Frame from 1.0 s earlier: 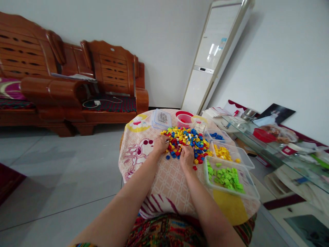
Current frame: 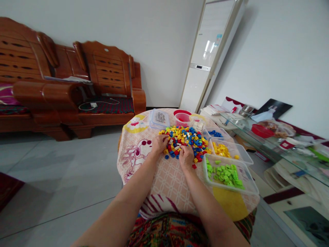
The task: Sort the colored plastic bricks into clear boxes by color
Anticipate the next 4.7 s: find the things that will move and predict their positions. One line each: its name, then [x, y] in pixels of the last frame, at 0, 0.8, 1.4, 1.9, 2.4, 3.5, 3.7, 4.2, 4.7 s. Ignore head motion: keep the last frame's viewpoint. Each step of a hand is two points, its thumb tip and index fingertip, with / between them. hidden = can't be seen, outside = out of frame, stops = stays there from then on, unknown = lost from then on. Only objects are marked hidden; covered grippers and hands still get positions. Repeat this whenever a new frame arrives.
white plastic brick: [177, 148] [175, 146] [173, 145] [187, 137] [195, 124] hidden hidden hidden hidden
left hand: [167, 138]/[169, 137] [158, 139]/[159, 135] [158, 139]/[160, 136] stops
right hand: [183, 149]/[179, 147] [175, 150]/[172, 145] [176, 147]/[173, 148] [184, 139]/[183, 139] [193, 125]/[192, 124] [181, 139]/[180, 141] [183, 141]/[184, 140] [194, 128]/[194, 128] [175, 151]/[176, 151]

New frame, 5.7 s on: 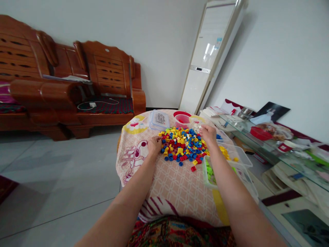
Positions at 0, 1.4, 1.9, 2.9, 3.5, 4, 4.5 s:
yellow plastic brick: hidden hidden hidden hidden [184, 142] [199, 146] hidden
left hand: [159, 141]/[161, 138] [192, 173]/[191, 153] [193, 150]/[194, 146] [205, 150]/[211, 148] [186, 144]/[186, 143] [199, 147]/[201, 145] [192, 142]/[195, 140]
right hand: [200, 128]/[199, 127] [215, 168]/[212, 170] stops

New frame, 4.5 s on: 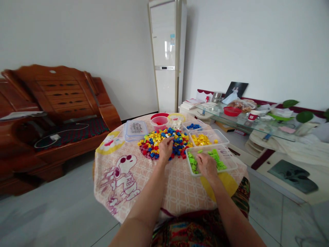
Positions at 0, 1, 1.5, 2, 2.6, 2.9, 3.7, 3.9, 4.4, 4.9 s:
yellow plastic brick: hidden [151, 142] [155, 141] [191, 138] hidden hidden hidden hidden hidden hidden
left hand: [171, 141]/[174, 138] [152, 145]/[154, 141] [157, 141]/[157, 139] [189, 140]/[192, 134] [159, 151]/[160, 148] [159, 149]/[159, 148] [186, 145]/[189, 138] [166, 142]/[168, 138] [161, 147]/[161, 146] [165, 150]/[164, 149]

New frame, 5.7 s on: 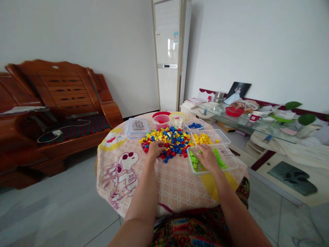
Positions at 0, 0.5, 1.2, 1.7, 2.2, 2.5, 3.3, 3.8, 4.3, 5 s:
left hand: [165, 149]/[165, 145] [161, 145]/[162, 140] [166, 150]/[167, 149] [192, 142]/[194, 137] [159, 143]/[161, 142] [160, 151]/[158, 149] [193, 143]/[195, 137] [158, 143]/[160, 141] [153, 150]/[155, 147] [189, 143]/[192, 137]

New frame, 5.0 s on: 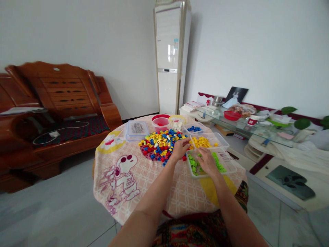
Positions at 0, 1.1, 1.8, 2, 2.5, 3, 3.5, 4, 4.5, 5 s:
yellow plastic brick: hidden hidden hidden hidden hidden [153, 149] [168, 143] hidden hidden hidden
left hand: [189, 146]/[192, 140] [149, 147]/[149, 143] [151, 152]/[149, 146] [151, 152]/[150, 145] [153, 150]/[152, 150] [154, 154]/[154, 151] [167, 144]/[168, 143] [182, 144]/[183, 139] [162, 149]/[163, 149] [159, 154]/[161, 151]

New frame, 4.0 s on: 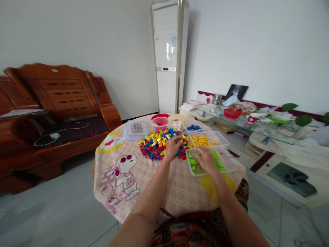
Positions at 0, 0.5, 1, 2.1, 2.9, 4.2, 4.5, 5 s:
left hand: [181, 143]/[183, 138] [161, 149]/[162, 148] [158, 153]/[161, 150] [189, 142]/[191, 138] [164, 151]/[165, 151] [161, 145]/[163, 145] [162, 152]/[163, 151] [161, 152]/[162, 151]

